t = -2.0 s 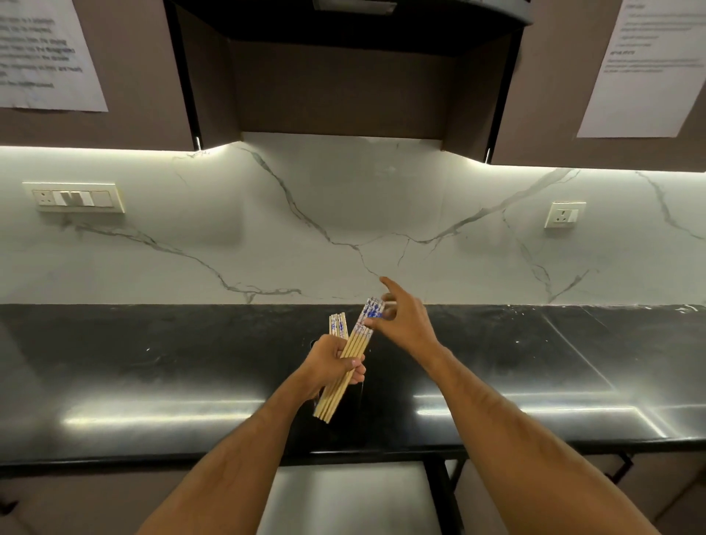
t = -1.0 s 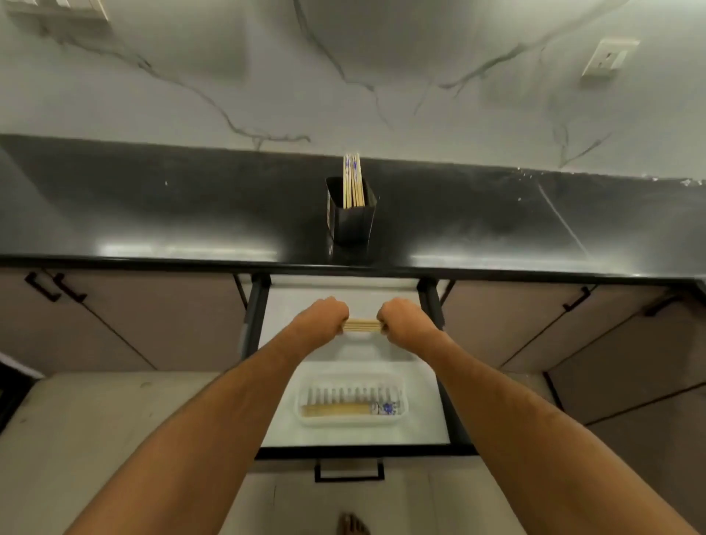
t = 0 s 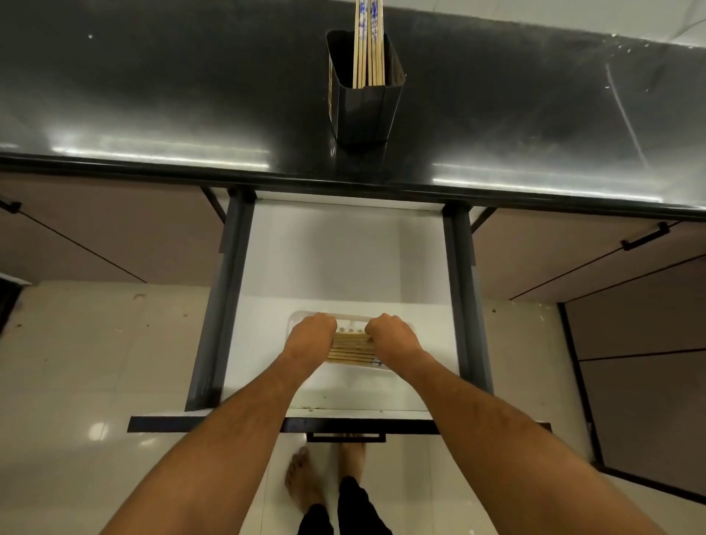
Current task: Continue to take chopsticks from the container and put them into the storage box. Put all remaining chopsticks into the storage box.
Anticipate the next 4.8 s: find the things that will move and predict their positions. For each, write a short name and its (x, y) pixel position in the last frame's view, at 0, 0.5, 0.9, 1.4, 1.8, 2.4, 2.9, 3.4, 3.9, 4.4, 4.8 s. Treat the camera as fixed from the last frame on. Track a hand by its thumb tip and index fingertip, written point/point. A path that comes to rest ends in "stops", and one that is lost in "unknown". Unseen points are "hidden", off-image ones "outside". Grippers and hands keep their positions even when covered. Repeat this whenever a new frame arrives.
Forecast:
left hand: (324, 335)/(325, 339) (323, 333)/(328, 332) (330, 332)/(334, 324) (327, 334)/(332, 329) (317, 332)/(321, 326) (312, 304)/(318, 293) (283, 311)/(293, 324) (284, 315)/(292, 328) (283, 322)/(293, 333) (308, 267)/(299, 261) (331, 167)/(313, 133)
right hand: (381, 342)/(377, 342) (377, 346)/(371, 333) (384, 343)/(379, 333) (382, 346)/(378, 337) (382, 345)/(380, 336) (425, 311)/(415, 311) (438, 315)/(426, 332) (429, 313)/(418, 333) (419, 314)/(410, 335) (399, 276)/(416, 272) (404, 175)/(434, 138)

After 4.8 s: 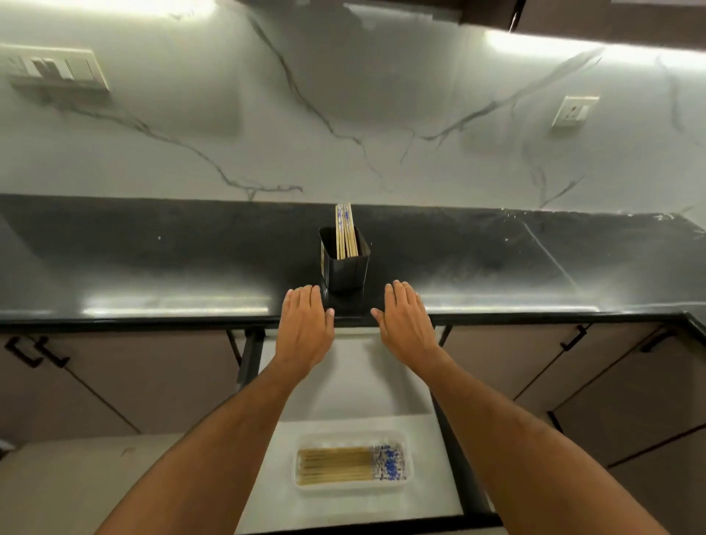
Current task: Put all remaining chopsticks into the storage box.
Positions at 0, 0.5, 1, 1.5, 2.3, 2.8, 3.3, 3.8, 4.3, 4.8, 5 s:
bunch of wooden chopsticks with blue-patterned ends: hidden hidden hidden hidden (341, 230) (339, 234) (339, 227) (351, 204) (360, 201) (344, 195) (336, 194)
left hand: (329, 309)/(316, 290) (348, 234)/(342, 222) (340, 223)/(331, 216) (336, 215)/(338, 220) (337, 214)/(339, 219) (340, 219)/(340, 214) (333, 207)/(332, 204) (355, 211)/(361, 217) (354, 230)/(361, 236) (345, 195)/(359, 193) (339, 196)/(352, 194)
right hand: (375, 310)/(390, 287) (368, 230)/(381, 212) (342, 228)/(348, 217) (337, 230)/(340, 217) (340, 218)/(341, 216) (341, 225)/(342, 222) (335, 211)/(339, 210) (355, 178)/(354, 176) (381, 147)/(380, 147) (340, 206)/(330, 193) (344, 214)/(331, 206)

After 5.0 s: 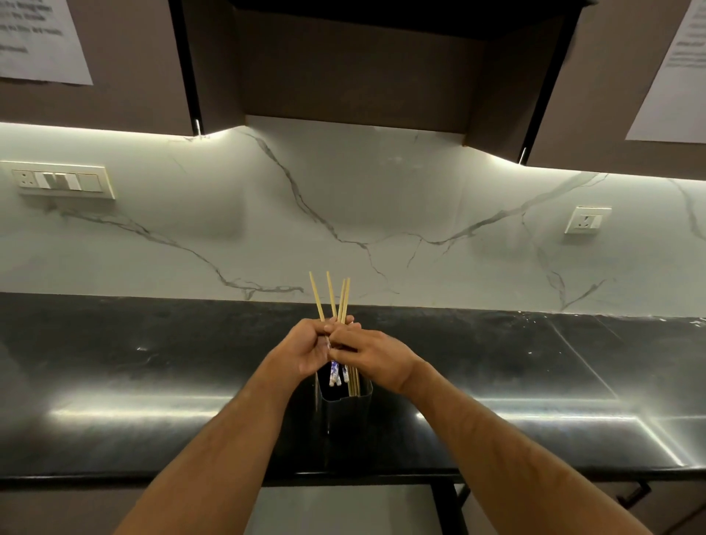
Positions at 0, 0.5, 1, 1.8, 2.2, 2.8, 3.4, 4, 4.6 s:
bunch of wooden chopsticks with blue-patterned ends: (334, 329) (321, 317) (341, 312) (361, 357) (367, 358) (357, 368) (364, 376) (363, 410) (347, 529)
left hand: (337, 330)/(352, 325) (325, 313)/(335, 311) (350, 319)/(361, 318) (371, 365)/(379, 367) (369, 364)/(378, 371) (354, 381)/(355, 383) (367, 385)/(373, 392) (331, 437)/(322, 423) (304, 534)/(313, 524)
right hand: (342, 358)/(328, 346) (383, 323)/(383, 313) (390, 342)/(347, 337) (360, 324)/(354, 320) (371, 326)/(366, 322) (384, 338)/(399, 318) (371, 357)/(382, 347) (352, 409)/(355, 399) outside/(340, 518)

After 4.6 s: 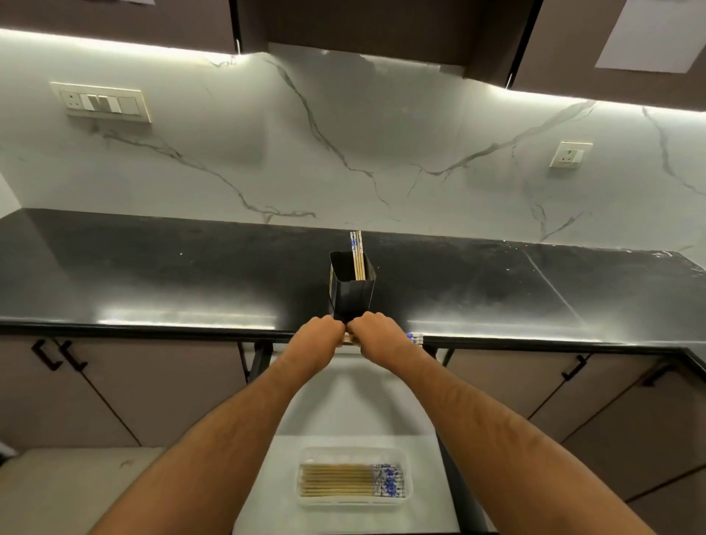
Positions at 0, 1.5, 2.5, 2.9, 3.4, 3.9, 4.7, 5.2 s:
bunch of wooden chopsticks with blue-patterned ends: (359, 339) (351, 471) (356, 470) (353, 472) hidden hidden hidden hidden
left hand: (330, 342)/(335, 338) (328, 484)/(331, 488) (333, 459)/(336, 462) (290, 458)/(291, 464) (295, 464)/(298, 479) (295, 463)/(296, 480) (317, 409)/(310, 408) (353, 285)/(339, 266)
right hand: (359, 342)/(353, 334) (374, 478)/(372, 479) (380, 455)/(378, 463) (426, 446)/(420, 467) (417, 449)/(411, 469) (411, 452)/(409, 471) (381, 411)/(394, 411) (380, 290)/(395, 273)

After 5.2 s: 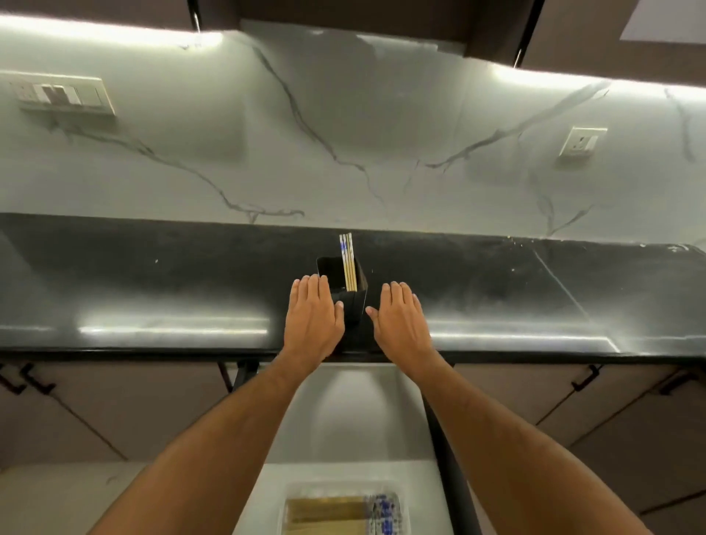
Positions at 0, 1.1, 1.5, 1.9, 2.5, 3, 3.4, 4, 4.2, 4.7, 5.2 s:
bunch of wooden chopsticks with blue-patterned ends: (350, 278) (350, 276) (349, 276) (352, 263) (351, 244) (348, 246) (336, 259) (332, 231) (327, 233) (330, 236) (342, 266)
single wooden chopstick with blue-patterned end: hidden hidden hidden hidden hidden (353, 238) (370, 156) (342, 206) (330, 223) hidden hidden
left hand: (338, 303)/(323, 280) (346, 252)/(341, 247) (347, 252)/(343, 248) (344, 237)/(334, 231) (356, 228)/(365, 234) (356, 233)/(365, 236) (340, 241)/(348, 244) (326, 212)/(331, 209) (320, 218)/(323, 215) (326, 217)/(332, 213) (349, 249)/(358, 250)
right hand: (370, 308)/(388, 287) (342, 246)/(351, 237) (341, 250)/(344, 243) (346, 236)/(351, 227) (355, 198)/(356, 198) (360, 184)/(365, 190) (413, 111)/(412, 115) (368, 240)/(366, 233) (359, 250)/(357, 243) (345, 271)/(340, 273) (354, 218)/(362, 189)

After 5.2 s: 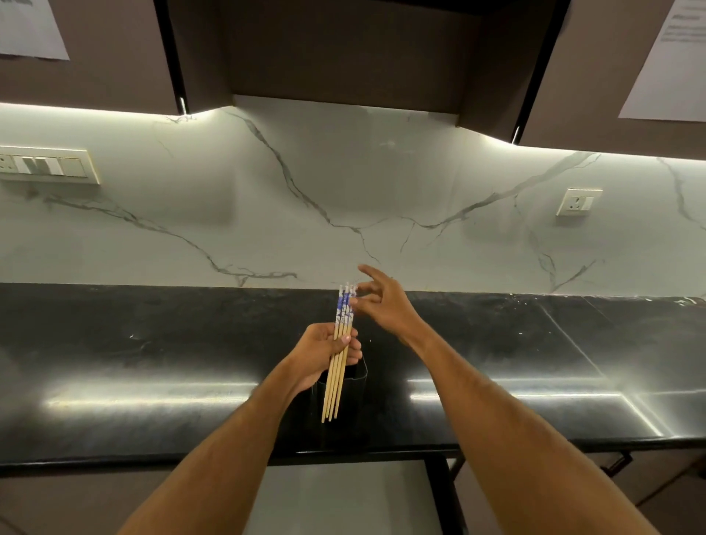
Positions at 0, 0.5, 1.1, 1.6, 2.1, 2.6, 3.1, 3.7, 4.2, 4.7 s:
bunch of wooden chopsticks with blue-patterned ends: (339, 353) (344, 369) (339, 391) (348, 423) (378, 497) (365, 519) outside outside outside outside
left hand: (346, 337)/(356, 336) (354, 351)/(364, 352) (351, 371)/(361, 372) (362, 405)/(372, 407) (393, 469)/(405, 476) (371, 527)/(378, 533) outside outside outside outside
right hand: (352, 303)/(359, 268) (350, 321)/(352, 291) (348, 337)/(353, 310) (362, 359)/(361, 337) (390, 424)/(389, 405) (389, 460)/(391, 437) outside outside outside outside

